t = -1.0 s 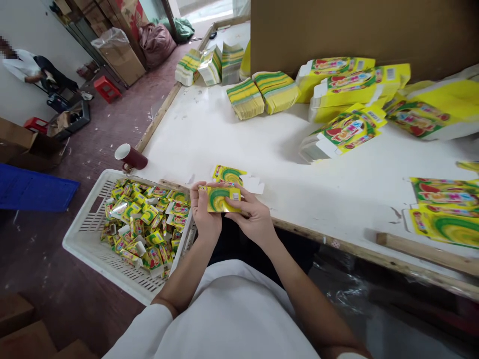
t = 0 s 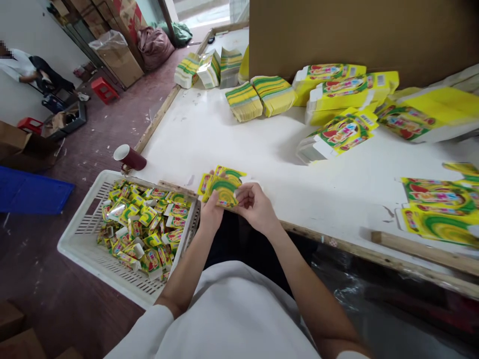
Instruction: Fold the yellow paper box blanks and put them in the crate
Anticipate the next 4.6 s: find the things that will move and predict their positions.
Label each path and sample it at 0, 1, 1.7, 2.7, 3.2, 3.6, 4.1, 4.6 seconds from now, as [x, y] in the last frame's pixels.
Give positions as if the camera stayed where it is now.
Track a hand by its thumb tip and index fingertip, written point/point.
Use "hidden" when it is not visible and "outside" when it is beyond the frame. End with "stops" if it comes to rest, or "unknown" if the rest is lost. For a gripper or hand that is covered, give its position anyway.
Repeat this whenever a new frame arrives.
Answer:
yellow paper box blank: [222, 190] [228, 195] [233, 203] [182, 201] hidden hidden hidden hidden
yellow paper box blank: [232, 175] [232, 175] [232, 175] [232, 175] [230, 180] [206, 197] [226, 190] [230, 207]
left hand: [217, 189]/[217, 181] [227, 209]/[203, 173] [235, 219]/[235, 199] [175, 189]/[171, 186] [198, 194]/[185, 186] [193, 183]/[208, 184] [213, 207]/[192, 174] [237, 219]/[229, 191]
right hand: [232, 204]/[241, 190] [245, 197]/[232, 197] [227, 211]/[223, 186] [218, 208]/[222, 182] [241, 193]/[241, 178] [217, 218]/[219, 198] [243, 195]/[235, 198] [234, 205]/[223, 192]

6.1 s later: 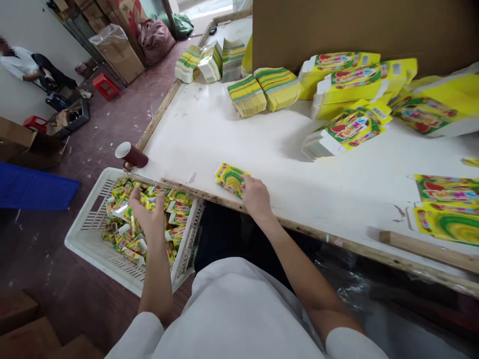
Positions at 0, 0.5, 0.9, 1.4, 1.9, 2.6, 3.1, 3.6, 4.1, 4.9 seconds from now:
yellow paper box blank: [234, 181] [234, 179] [234, 178] [219, 189] [219, 188] [228, 193] [236, 201] [237, 204] [225, 196] hidden
left hand: [167, 192]/[142, 186] [207, 196]/[200, 187] [216, 198]/[209, 191] [202, 185]/[214, 178] [203, 187]/[216, 170] [217, 191]/[209, 182] [240, 216]/[234, 184] [238, 218]/[242, 194] [209, 190]/[196, 176] [164, 190]/[149, 184]
right hand: [244, 187]/[240, 178] [239, 189]/[237, 182] [241, 187]/[244, 178] [229, 200]/[237, 191] [224, 204]/[235, 187] [240, 193]/[236, 193] [241, 197]/[239, 176] [234, 208]/[230, 181] [234, 207]/[229, 194] [245, 187]/[242, 177]

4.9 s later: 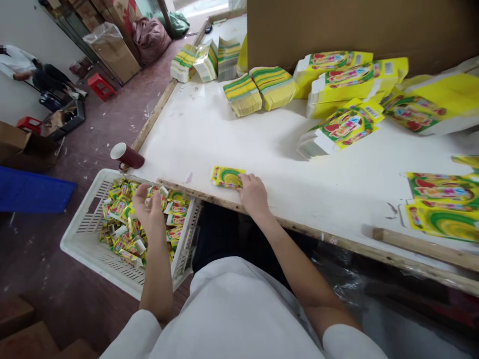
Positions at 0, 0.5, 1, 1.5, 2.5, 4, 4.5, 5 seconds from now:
yellow paper box blank: [230, 178] [203, 201] [219, 201] [220, 204] [226, 212] hidden hidden hidden
yellow paper box blank: hidden [234, 179] [234, 179] [234, 179] [234, 179] [231, 177] [202, 201] [218, 204]
left hand: [160, 192]/[144, 186] [197, 190]/[205, 186] [211, 197]/[208, 193] [224, 223]/[218, 189] [228, 221]/[227, 191] [167, 196]/[151, 190] [187, 188]/[200, 189] [207, 198]/[201, 190]
right hand: [241, 187]/[238, 177] [214, 220]/[217, 199] [222, 205]/[220, 199] [224, 210]/[212, 206] [225, 217]/[215, 192] [239, 188]/[237, 176] [209, 221]/[211, 200] [230, 201]/[222, 199]

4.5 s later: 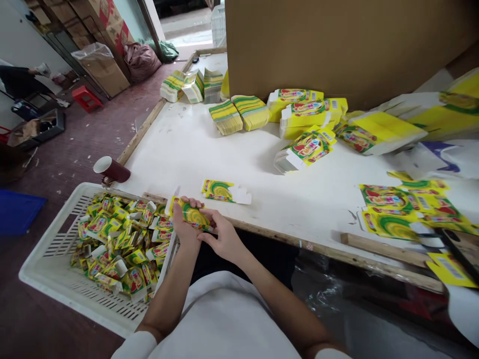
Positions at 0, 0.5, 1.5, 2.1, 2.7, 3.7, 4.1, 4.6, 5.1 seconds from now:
yellow paper box blank: [191, 214] [207, 217] [210, 220] [201, 217] hidden hidden hidden hidden hidden
yellow paper box blank: [224, 191] [224, 191] [224, 191] [224, 191] [219, 193] [198, 211] [207, 212] [224, 229] [218, 218]
left hand: [176, 202]/[189, 203] [195, 212]/[190, 204] [216, 234]/[214, 208] [178, 201]/[178, 202] [133, 211]/[113, 206] [180, 213]/[190, 201] [194, 226]/[165, 195] [234, 243]/[228, 210] [224, 228]/[210, 200]
right hand: [197, 235]/[199, 214] [217, 214]/[210, 212] [210, 229]/[204, 205] [213, 229]/[205, 216] [227, 202]/[224, 190] [205, 222]/[201, 209] [223, 215]/[213, 210] [226, 215]/[219, 199] [225, 221]/[214, 206]

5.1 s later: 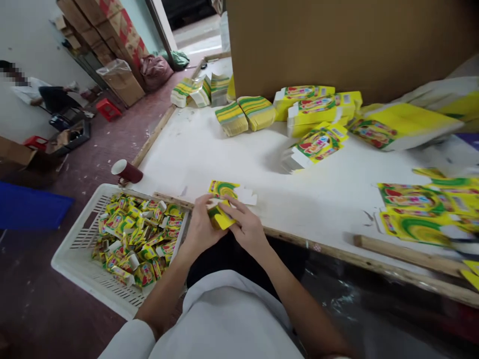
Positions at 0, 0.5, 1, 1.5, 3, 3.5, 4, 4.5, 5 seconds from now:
yellow paper box blank: [220, 213] [206, 215] hidden hidden hidden hidden hidden hidden hidden
yellow paper box blank: [229, 190] [229, 190] [224, 191] [206, 202] [220, 223] [215, 218] [207, 220] hidden hidden
left hand: [226, 224]/[213, 196] [184, 200]/[187, 196] [152, 204]/[127, 201] [197, 203]/[199, 193] [228, 232]/[224, 209] [220, 231]/[214, 202] [203, 226]/[203, 203] [174, 239]/[168, 224] [163, 219]/[157, 211]
right hand: [227, 217]/[216, 202] [215, 229]/[209, 216] [229, 201]/[228, 187] [216, 216]/[222, 198] [220, 213]/[215, 198] [221, 229]/[210, 221] [217, 230]/[211, 208] [241, 220]/[239, 210] [258, 200]/[258, 197]

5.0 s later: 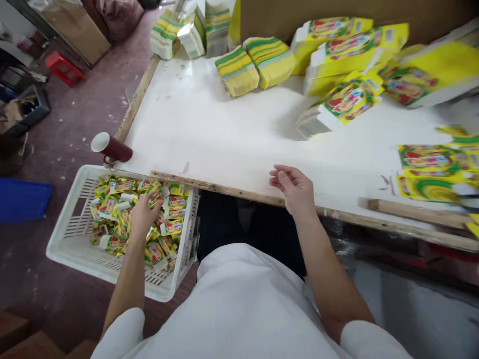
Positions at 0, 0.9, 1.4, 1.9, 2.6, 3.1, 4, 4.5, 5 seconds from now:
stack of flat yellow box blanks: [341, 105] [341, 105] [341, 105] [328, 107] [321, 118] [267, 137] [246, 148] stops
left hand: [163, 201]/[155, 193] [200, 202]/[187, 188] [196, 202]/[188, 192] [198, 169]/[182, 158] [328, 111]/[315, 108] [260, 159]/[268, 119] [238, 145]/[225, 121] [197, 146]/[199, 147] [247, 157]/[251, 142]
right hand: [276, 171]/[272, 168] [270, 174]/[267, 172] [282, 167]/[280, 159] [332, 101]/[338, 98] [321, 116]/[321, 109] [259, 168]/[257, 168] [256, 173]/[255, 122] [252, 164]/[254, 122] [251, 164]/[257, 127]

